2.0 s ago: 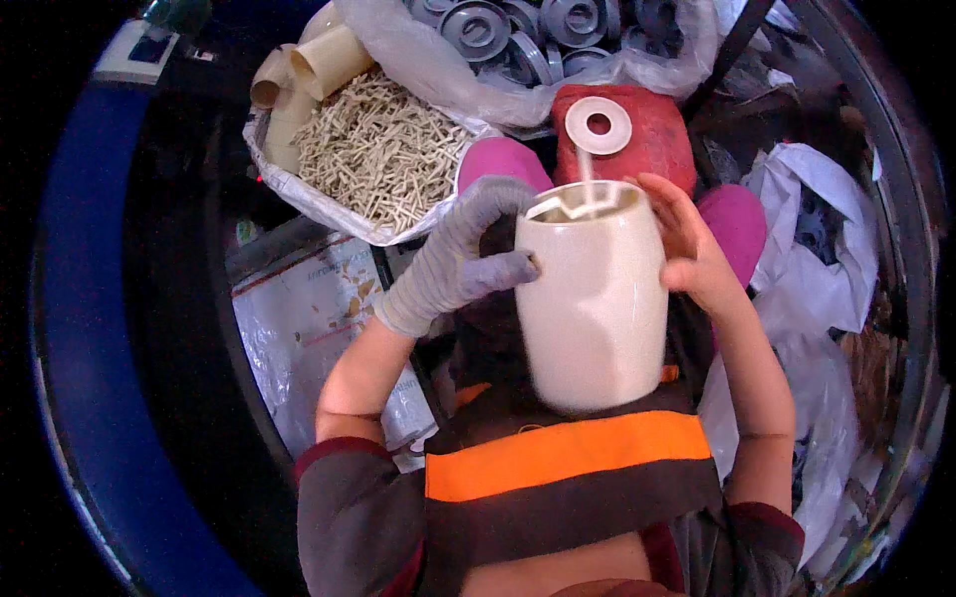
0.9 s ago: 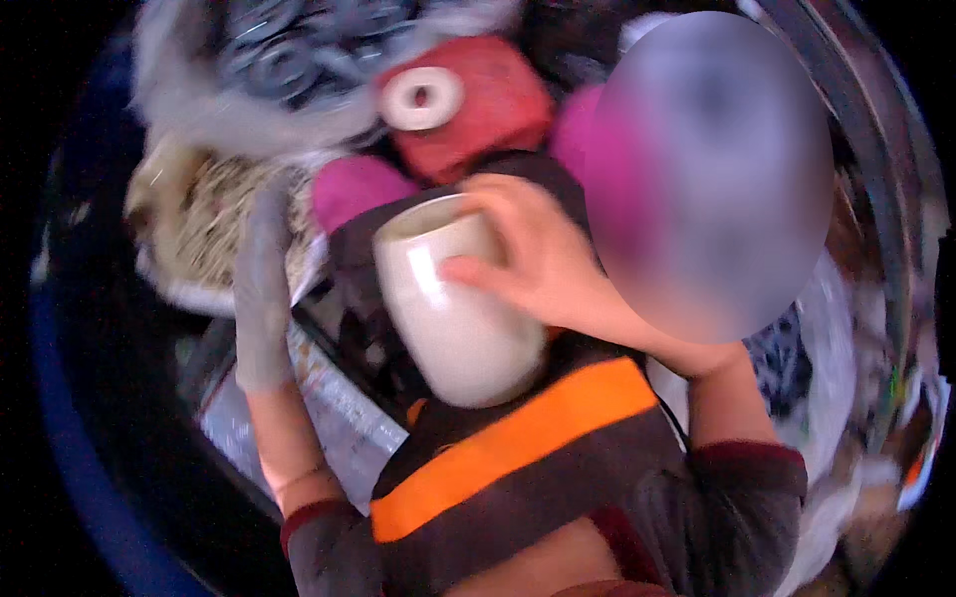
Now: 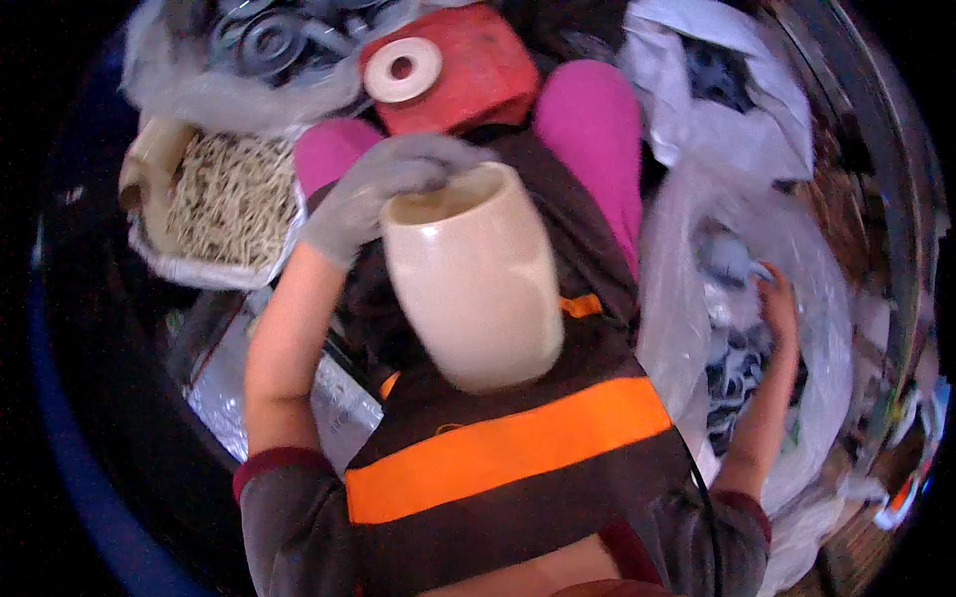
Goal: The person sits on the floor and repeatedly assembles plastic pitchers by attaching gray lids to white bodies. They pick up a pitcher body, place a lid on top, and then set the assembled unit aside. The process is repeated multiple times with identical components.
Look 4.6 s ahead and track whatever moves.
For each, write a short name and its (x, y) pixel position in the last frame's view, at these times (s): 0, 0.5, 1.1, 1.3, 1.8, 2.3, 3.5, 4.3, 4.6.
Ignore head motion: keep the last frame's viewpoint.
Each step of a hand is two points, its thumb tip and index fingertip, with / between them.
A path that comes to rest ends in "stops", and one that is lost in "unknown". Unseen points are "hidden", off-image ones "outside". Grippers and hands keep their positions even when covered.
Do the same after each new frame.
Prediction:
cream plastic pitcher body: (474, 279) (452, 289) (456, 270) (472, 269) (477, 271) (480, 272) (495, 289) (537, 219) (492, 141)
gray-blue pitcher top with spout and handle: (727, 258) (458, 119) (468, 118) (460, 129) (468, 130) (480, 128) (494, 166) (676, 52) (580, 75)
white plastic ring disc: (402, 69) (402, 69) (402, 69) (402, 69) (402, 69) (402, 69) (402, 69) (433, 61) (416, 66)
left hand: (437, 174)/(475, 166) (410, 202)/(455, 165) (390, 174)/(435, 145) (389, 163)/(433, 143) (405, 147)/(458, 135) (402, 144)/(459, 131) (467, 184)/(491, 152) (465, 82)/(444, 32) (477, 67)/(497, 58)
right hand: (758, 284)/(760, 272) (549, 99)/(531, 91) (545, 92)/(533, 85) (546, 100)/(536, 89) (554, 103)/(543, 91) (570, 101)/(556, 89) (576, 150)/(566, 133) (754, 44)/(738, 100) (664, 66)/(651, 101)

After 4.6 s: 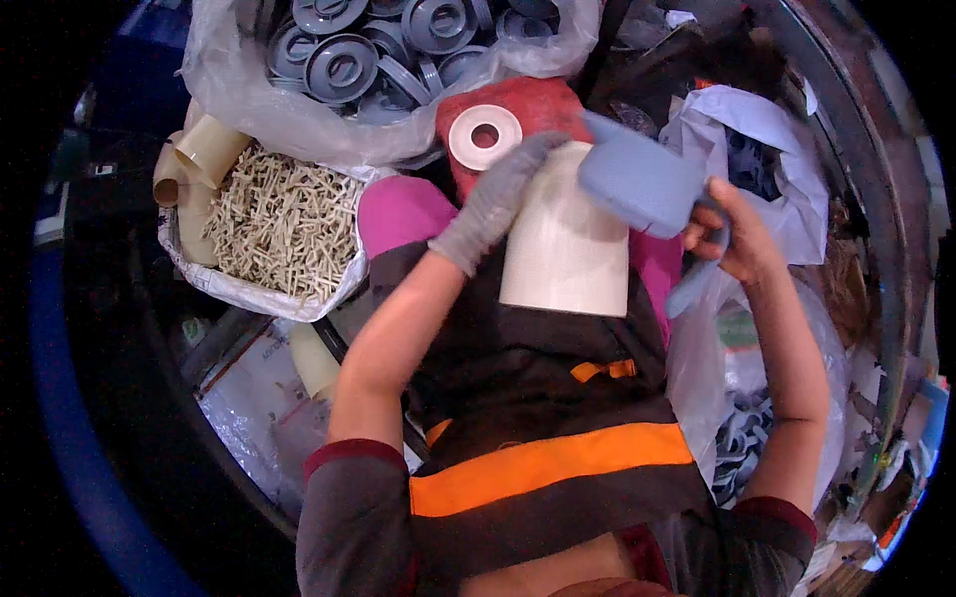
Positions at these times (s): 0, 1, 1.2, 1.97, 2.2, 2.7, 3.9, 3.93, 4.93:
cream plastic pitcher body: (568, 239) (554, 339) (550, 341) (558, 365) (565, 381) (568, 415) (473, 60) (471, 67) (504, 161)
gray-blue pitcher top with spout and handle: (642, 179) (588, 188) (561, 213) (563, 259) (579, 278) (598, 329) outside outside (491, 87)
white plastic ring disc: (485, 136) (485, 136) (485, 136) (485, 136) (485, 136) (485, 136) (266, 73) (255, 72) (374, 22)
left hand: (548, 156)/(562, 145) (532, 246)/(562, 228) (497, 206)/(538, 204) (553, 287)/(567, 240) (574, 326)/(586, 257) (572, 409)/(587, 293) (298, 46)/(254, 28) (294, 40)/(250, 21) outside
right hand: (715, 181)/(697, 207) (660, 196)/(650, 179) (619, 212)/(611, 208) (615, 254)/(612, 262) (636, 296)/(637, 300) (671, 338)/(656, 345) (719, 27)/(686, 59) (693, 38)/(666, 67) (581, 135)/(593, 107)

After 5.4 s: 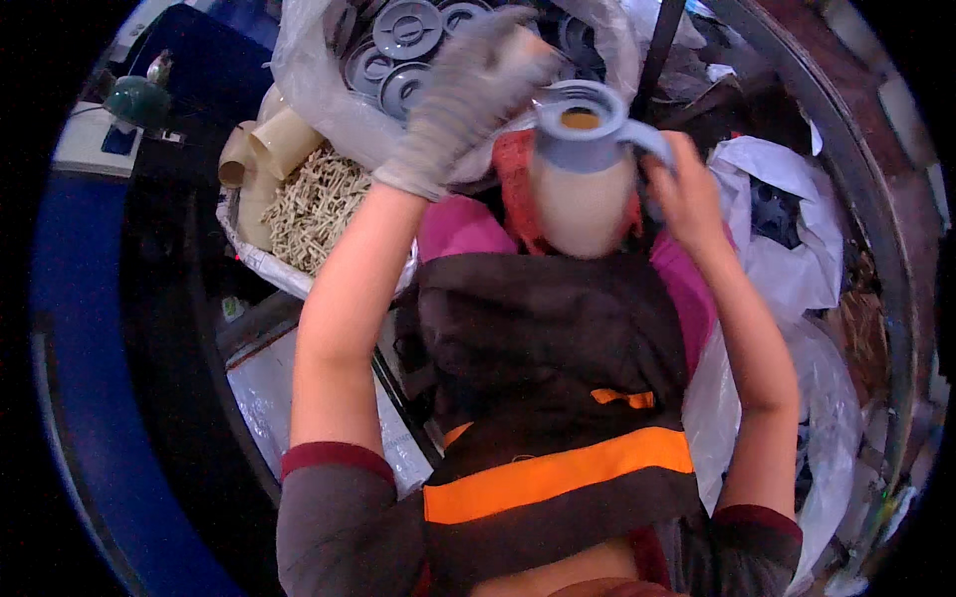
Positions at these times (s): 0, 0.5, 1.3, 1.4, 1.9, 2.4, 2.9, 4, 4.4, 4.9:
cream plastic pitcher body: (583, 206) (593, 264) (386, 206) (400, 208) (434, 224) (457, 288) (482, 288) hidden hidden hidden
cream plastic pitcher body: (343, 358) (343, 358) (343, 358) (343, 358) (343, 358) (343, 358) (343, 358) (346, 361) (301, 337) (462, 384)
gray-blue pitcher top with spout and handle: (580, 127) (570, 171) (333, 280) (341, 279) (358, 283) (377, 299) (367, 272) hidden hidden hidden
round gray pitcher base cap: hidden hidden (447, 88) (427, 139) (492, 173) (532, 282) (592, 297) hidden hidden hidden
white plastic ring disc: (526, 57) (536, 187) stops
thin cream plastic sprue: hidden hidden hidden hidden hidden hidden hidden hidden (294, 322) (422, 304)
left hand: (556, 78)/(534, 31) (528, 133)/(536, 128) (303, 265)/(327, 245) (314, 259)/(338, 241) (334, 253)/(363, 237) (359, 261)/(386, 251) (355, 269)/(364, 219) (347, 379)/(328, 363) (268, 318)/(259, 289) (444, 341)/(449, 309)
right hand: (653, 161)/(655, 137) (638, 173)/(636, 165) (473, 126)/(471, 104) (468, 172)/(460, 142) (539, 237)/(521, 188) (561, 321)/(535, 230) (596, 210)/(594, 241) unknown

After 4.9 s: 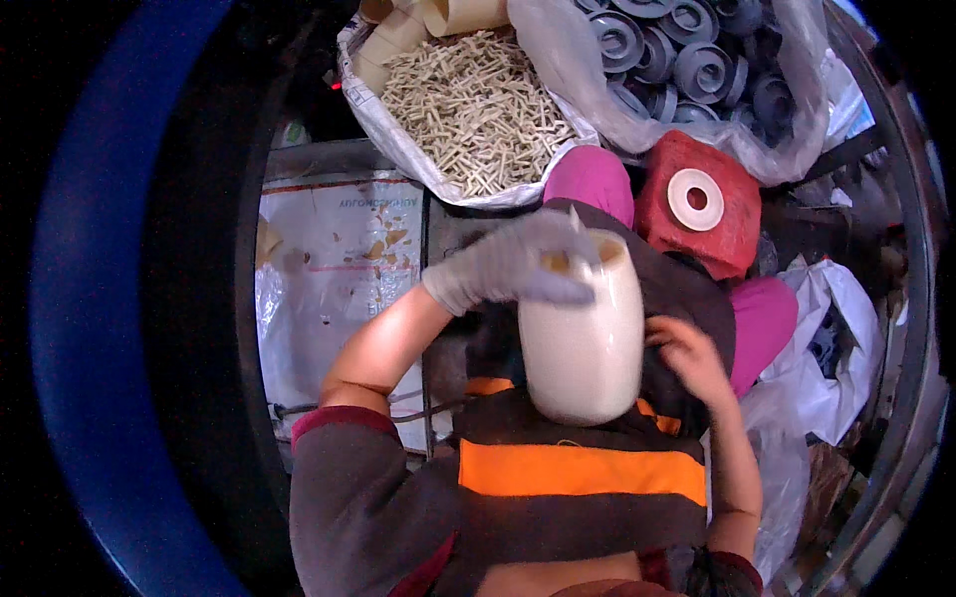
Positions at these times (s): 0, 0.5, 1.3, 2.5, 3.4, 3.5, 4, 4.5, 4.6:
cream plastic pitcher body: (581, 331) (632, 341) (696, 387) (633, 347) (636, 350) (637, 350) (639, 353) (633, 375) (633, 379)
gray-blue pitcher top with spout and handle: hidden hidden hidden (713, 254) (703, 262) (703, 263) (698, 270) (688, 294) (689, 299)
left hand: (586, 279)/(593, 252) (508, 88)/(495, 83) (702, 275)/(703, 286) (686, 244)/(703, 227) (667, 209)/(688, 231) (668, 209)/(691, 235) (679, 231)/(702, 257) (684, 294)/(694, 284) (680, 300)/(688, 284)
right hand: (660, 345)/(652, 313) (676, 316)/(681, 308) (700, 461)/(693, 452) (714, 332)/(743, 290) (746, 280)/(738, 276) (746, 281)/(738, 279) (737, 291)/(731, 283) (734, 308)/(715, 305) (737, 309)/(710, 314)

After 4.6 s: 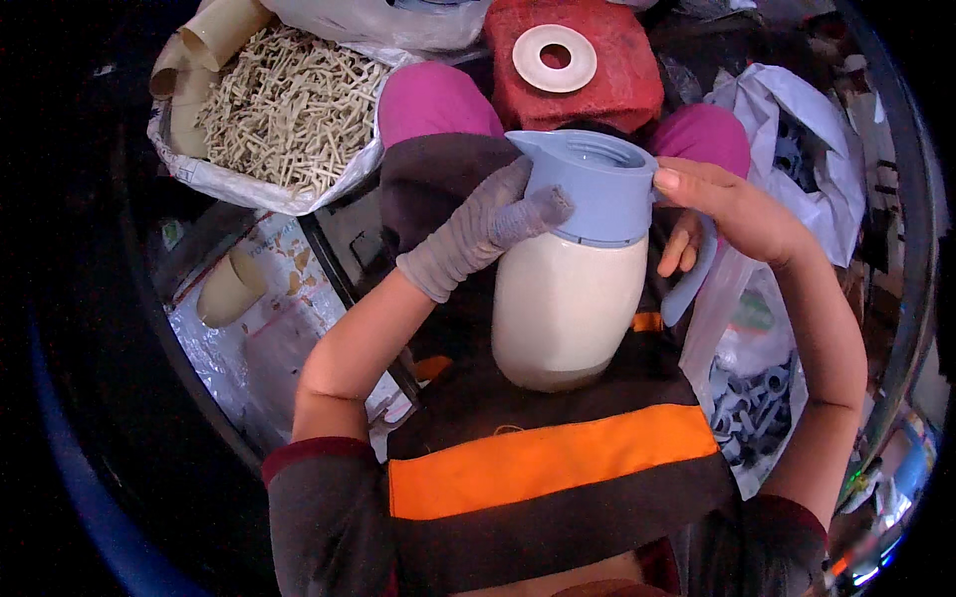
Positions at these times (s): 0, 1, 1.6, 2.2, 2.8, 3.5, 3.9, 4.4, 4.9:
cream plastic pitcher body: (568, 309) (687, 181) (581, 37) (578, 47) (652, 131) (482, 72) (428, 12) (474, 64) (492, 81)
gray-blue pitcher top with spout and handle: (590, 185) (807, 121) (599, 6) outside (641, 11) (337, 87) (328, 98) (342, 125) (342, 128)
round gray pitcher base cap: hidden hidden hidden hidden hidden outside outside (621, 13) (658, 58)
white plastic ring disc: (554, 58) (557, 54) outside outside (557, 2) (553, 35) stops
left hand: (573, 197)/(586, 163) (582, 68)/(565, 14) outside unknown
right hand: (658, 175)/(629, 188) (849, 186)/(820, 124) (650, 25)/outside (668, 47)/(682, 21) (725, 49)/(721, 39) outside outside (633, 62)/outside (650, 83)/outside

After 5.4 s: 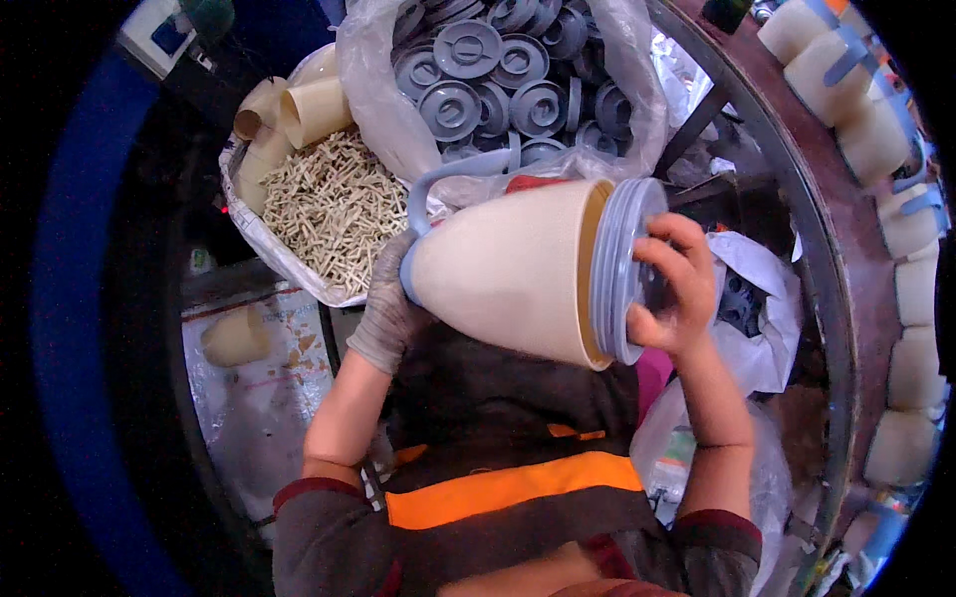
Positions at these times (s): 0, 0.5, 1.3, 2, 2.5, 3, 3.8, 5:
cream plastic pitcher body: (508, 272) (533, 254) (864, 227) hidden hidden hidden hidden hidden
cream plastic pitcher body: (236, 337) (236, 337) (236, 337) (229, 344) (288, 288) (517, 291) (486, 407) (477, 363)
gray-blue pitcher top with spout and handle: (411, 269) (406, 247) hidden hidden hidden hidden hidden hidden
round gray pitcher base cap: (630, 272) (645, 261) (797, 261) hidden hidden hidden hidden hidden
thin cream plastic sprue: hidden hidden hidden hidden (248, 277) (420, 246) (449, 301) hidden
left hand: (408, 229)/(443, 227) (415, 235)/(426, 205) (425, 200)/(427, 181) (257, 341)/(240, 324) (236, 298)/(231, 265) (454, 292)/(447, 263) (433, 307)/(446, 297) (494, 271)/(512, 275)
right hand: (631, 303)/(641, 244) (621, 252)/(609, 238) (935, 327)/(904, 298) (774, 204)/(783, 178) (378, 296)/(390, 228) (547, 330)/(522, 327) (528, 384)/(533, 363) (718, 581)/(753, 585)

